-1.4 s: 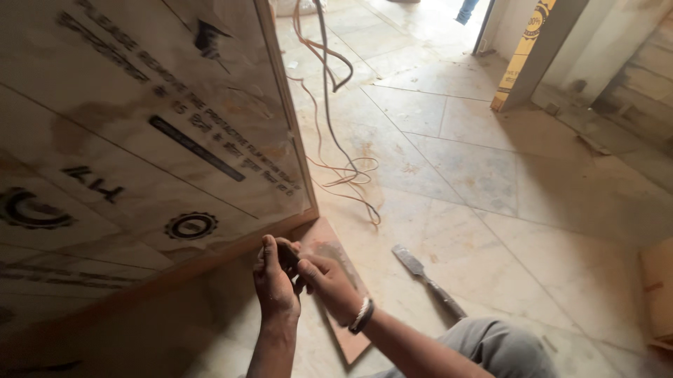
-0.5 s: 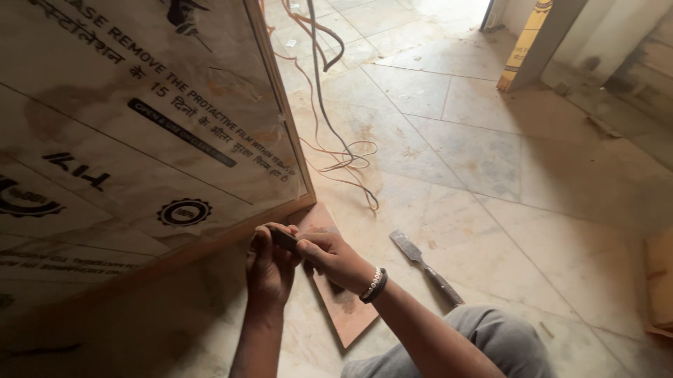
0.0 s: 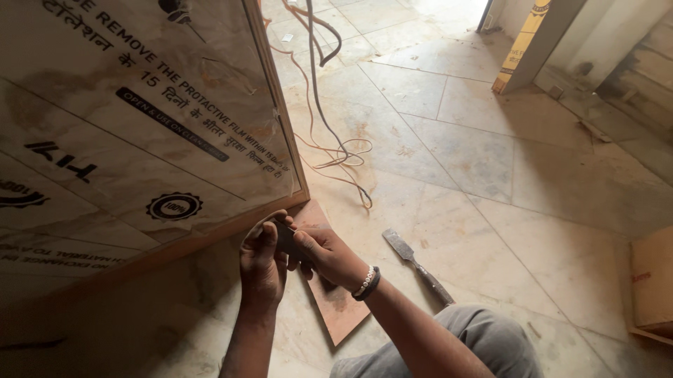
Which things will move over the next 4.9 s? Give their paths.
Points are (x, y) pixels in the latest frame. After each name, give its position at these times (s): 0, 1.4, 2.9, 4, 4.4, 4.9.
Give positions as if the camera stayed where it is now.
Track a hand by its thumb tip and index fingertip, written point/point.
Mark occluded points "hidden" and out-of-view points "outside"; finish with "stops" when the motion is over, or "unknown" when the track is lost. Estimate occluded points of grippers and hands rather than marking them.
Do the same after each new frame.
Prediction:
wide chisel with reddish-brown wooden handle: (311, 256) (322, 253) (324, 254) (328, 234) (325, 266) (320, 264)
left hand: (267, 228)/(281, 216) (274, 227)/(274, 221) (362, 262)/(292, 206) (340, 258)/(296, 212) (317, 229)/(314, 207) (300, 227)/(304, 207)
right hand: (300, 232)/(287, 251) (312, 226)/(300, 246) (312, 244)/(304, 214) (332, 218)/(319, 200) (335, 217)/(306, 239) (325, 222)/(301, 247)

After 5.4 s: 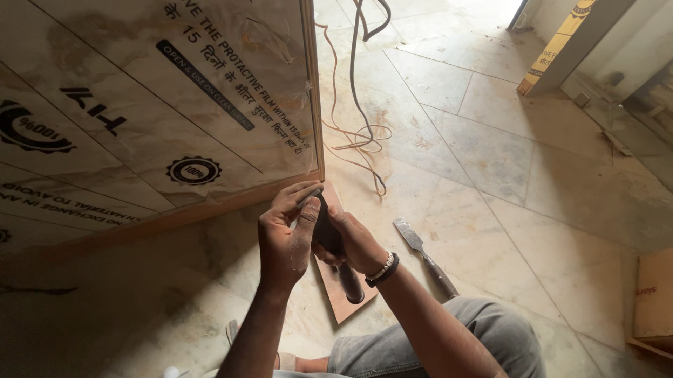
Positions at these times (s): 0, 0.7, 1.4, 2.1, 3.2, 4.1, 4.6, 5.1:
wide chisel with reddish-brown wooden handle: (335, 248) (337, 240) (340, 239) (337, 241) (338, 240) (336, 251) (300, 238) (321, 250)
left hand: (314, 201)/(320, 187) (304, 199)/(306, 198) (305, 202)/(303, 200) (309, 204)/(309, 196) (315, 203)/(316, 194) (304, 200)/(322, 206) (276, 189)/(294, 201) (322, 206)/(330, 215)
right hand: (336, 205)/(317, 238) (336, 204)/(315, 236) (341, 201)/(319, 233) (334, 207)/(316, 234) (333, 208)/(318, 235) (327, 218)/(315, 232) (305, 351)/(304, 349) outside

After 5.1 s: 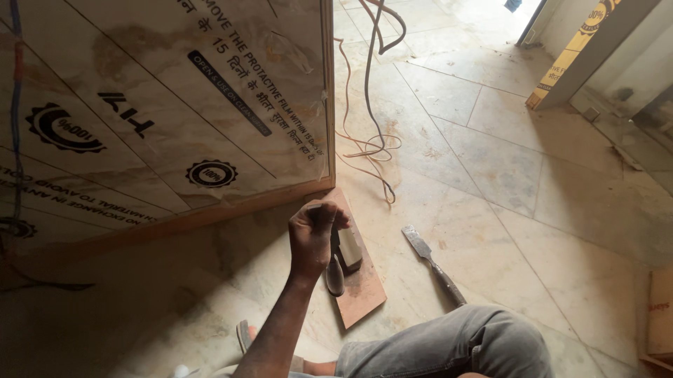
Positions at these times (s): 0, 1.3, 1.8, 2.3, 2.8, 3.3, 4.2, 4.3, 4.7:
wide chisel with reddish-brown wooden handle: (331, 248) (343, 253) (362, 251) (374, 239) (389, 248) (395, 237) (392, 216) (399, 226) (401, 228)
left hand: (333, 206)/(340, 215) (306, 200)/(334, 214) (331, 207)/(333, 211) (337, 214)/(335, 212) (341, 253)/(339, 253) (353, 269)/(346, 258) (357, 278)/(343, 234) (360, 286)/(345, 240) (361, 289)/(345, 243)
right hand: outside (343, 227)/(326, 245) (356, 218)/(344, 249) (356, 219)/(348, 242) (365, 252)/(370, 250) (367, 257)/(364, 241) (361, 237)/(347, 232) (364, 243)/(350, 238) (365, 243)/(352, 238)

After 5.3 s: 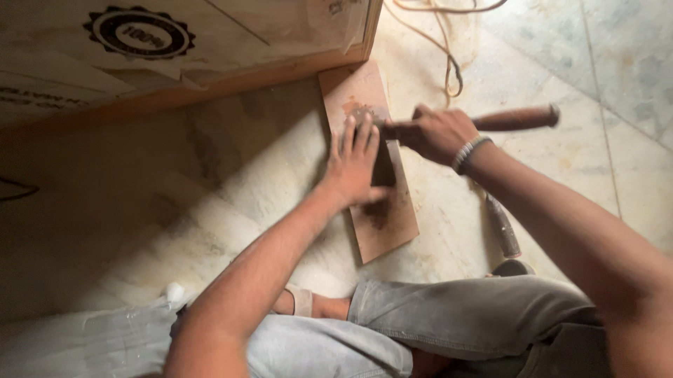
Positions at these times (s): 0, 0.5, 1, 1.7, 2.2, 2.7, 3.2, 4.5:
wide chisel with reddish-brown wooden handle: (454, 125) (453, 114) (461, 133) (465, 140) (465, 146) (459, 130) (459, 112) (463, 121)
left hand: (391, 206)/(374, 134) (392, 198)/(376, 131) (396, 217)/(379, 142) (402, 210)/(382, 144) (445, 167)/(428, 127) (441, 150)/(422, 112) (436, 133)/(417, 92) (440, 156)/(415, 105)
right hand: (403, 149)/(389, 139) (404, 142)/(389, 129) (407, 155)/(390, 142) (409, 164)/(395, 148) (418, 167)/(419, 163) (421, 146)/(426, 153) (413, 143)/(429, 144) (415, 147)/(414, 139)

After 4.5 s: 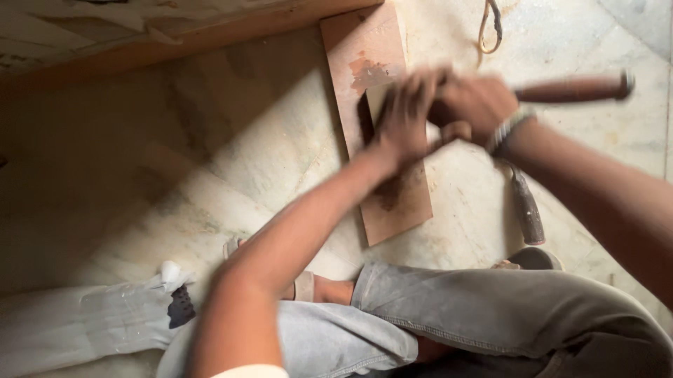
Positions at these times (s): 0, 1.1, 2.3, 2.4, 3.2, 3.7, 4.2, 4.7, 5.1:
wide chisel with reddish-brown wooden handle: (505, 96) (520, 57) (411, 264) (411, 263) (412, 266) (408, 273) (406, 271) (444, 221) (430, 236)
left hand: (471, 142)/(446, 72) (464, 58)/outside (395, 232)/(411, 189) (393, 231)/(410, 190) (382, 225)/(388, 187) (382, 200)/(381, 201) (375, 201)/(376, 194) (340, 192)/(338, 189) (349, 178)/(337, 203)
right hand: (440, 122)/(440, 112) (442, 71)/(434, 54) (423, 195)/(386, 233) (423, 196)/(388, 239) (415, 209)/(375, 238) (406, 224)/(367, 239) (410, 222)/(371, 235) (478, 160)/(415, 188) (453, 173)/(398, 208)

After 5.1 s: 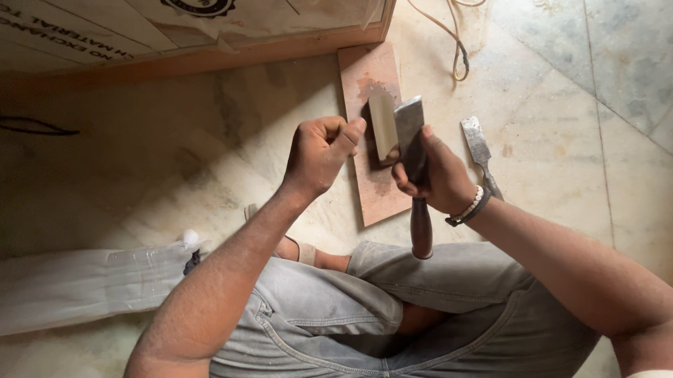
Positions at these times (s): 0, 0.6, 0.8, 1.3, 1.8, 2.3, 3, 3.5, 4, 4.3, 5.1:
wide chisel with reddish-brown wooden handle: (416, 176) (405, 198) (401, 198) (406, 193) (394, 213) (403, 195) (401, 203) (409, 204) (401, 218) (401, 222) (409, 197)
left hand: (362, 127)/(350, 153) (381, 127)/(375, 138) (373, 128)/(367, 139) (360, 125)/(360, 131) (290, 93)/(350, 106) (250, 97)/(323, 80) (262, 104)/(339, 86) (265, 107)/(351, 87) (265, 114)/(365, 82) (246, 109)/(354, 78) (391, 157)/(402, 135)
right hand: (431, 125)/(393, 159) (398, 148)/(370, 182) (390, 151)/(363, 181) (406, 138)/(372, 167) (353, 202)/(347, 157) (369, 208)/(353, 164) (364, 218)/(349, 178) (407, 161)/(384, 194) (387, 181)/(379, 218) (386, 184)/(383, 223) (415, 152)/(390, 187)

